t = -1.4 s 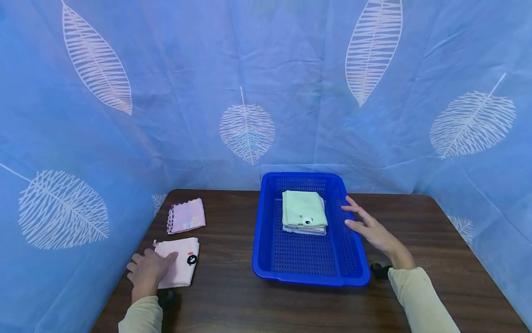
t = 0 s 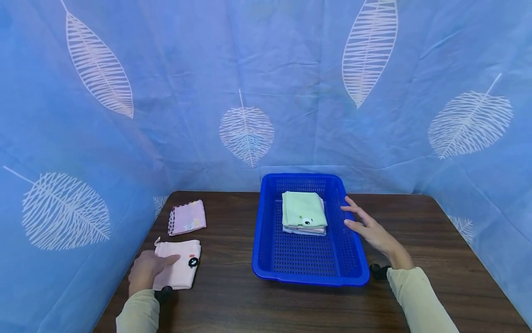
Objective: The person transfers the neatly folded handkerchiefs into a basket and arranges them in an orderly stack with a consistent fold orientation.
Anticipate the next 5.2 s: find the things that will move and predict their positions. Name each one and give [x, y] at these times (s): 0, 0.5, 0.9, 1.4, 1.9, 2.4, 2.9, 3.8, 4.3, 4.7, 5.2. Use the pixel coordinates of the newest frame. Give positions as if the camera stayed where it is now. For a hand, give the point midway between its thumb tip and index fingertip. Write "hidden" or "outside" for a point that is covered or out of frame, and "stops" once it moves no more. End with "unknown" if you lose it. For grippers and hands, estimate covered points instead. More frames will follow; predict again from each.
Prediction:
pale pink handkerchief with black emblem: [176, 265] [177, 265] [178, 263] [178, 254] [179, 246] [183, 235] [185, 228] [191, 222] [195, 216] [200, 211] [211, 203]
left hand: [171, 258] [171, 258] [169, 254] [167, 243] [171, 235] [176, 226] [180, 222] [185, 216] [190, 210] [194, 205] [205, 197]

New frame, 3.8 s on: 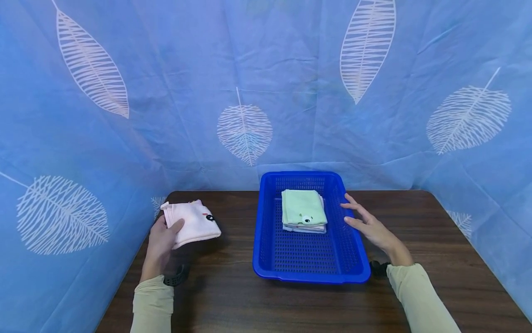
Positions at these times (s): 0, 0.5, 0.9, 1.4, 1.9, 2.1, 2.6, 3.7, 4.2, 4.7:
pale pink handkerchief with black emblem: [190, 223] [195, 216] [199, 211] [210, 203] [218, 201] [223, 199] [236, 195] [263, 195] [273, 192] [281, 190]
left hand: [185, 217] [189, 211] [193, 205] [204, 197] [212, 194] [217, 192] [230, 188] [258, 186] [266, 183] [276, 181]

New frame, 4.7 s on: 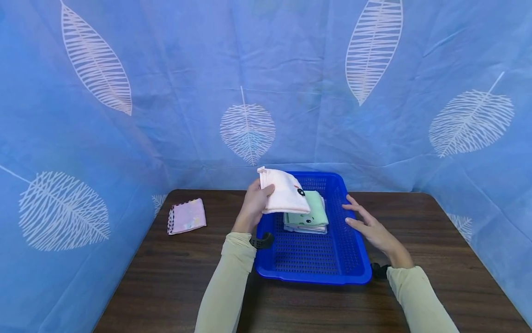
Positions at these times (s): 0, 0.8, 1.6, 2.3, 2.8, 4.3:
pale pink handkerchief with black emblem: [283, 191] [300, 190] [306, 192] [306, 196] [309, 202] [304, 207]
left hand: [278, 181] [295, 181] [301, 182] [300, 188] [302, 193] [290, 201]

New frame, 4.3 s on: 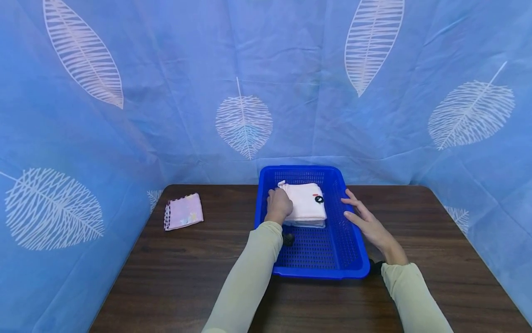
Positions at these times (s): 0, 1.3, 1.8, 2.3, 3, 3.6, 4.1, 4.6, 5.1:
left hand: [289, 196] [296, 187] [305, 170] [300, 165] unknown

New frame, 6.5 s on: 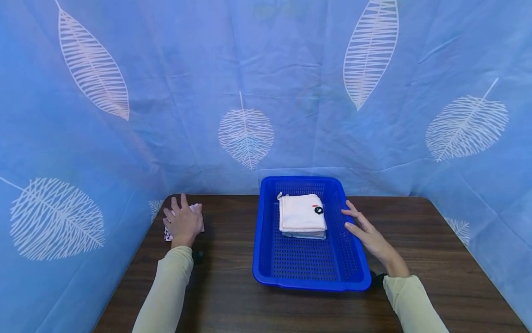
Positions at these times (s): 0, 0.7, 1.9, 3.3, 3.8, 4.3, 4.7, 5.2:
left hand: [195, 199] [190, 211] [184, 228] [185, 228] [184, 232] [182, 234] [182, 237] [178, 236]

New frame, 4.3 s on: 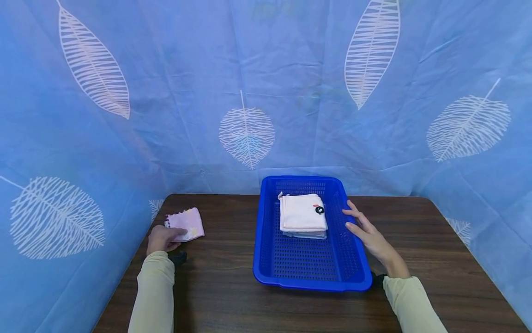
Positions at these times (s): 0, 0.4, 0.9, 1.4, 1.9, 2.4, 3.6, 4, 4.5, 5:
lilac patterned handkerchief: [185, 225] [184, 227] [182, 228] [183, 229] [186, 229] [188, 224] [194, 206] [200, 199] [205, 197] [213, 194]
left hand: [183, 233] [182, 236] [178, 236] [182, 237] [183, 236] [190, 226] [193, 205] [196, 200] [201, 196] [210, 193]

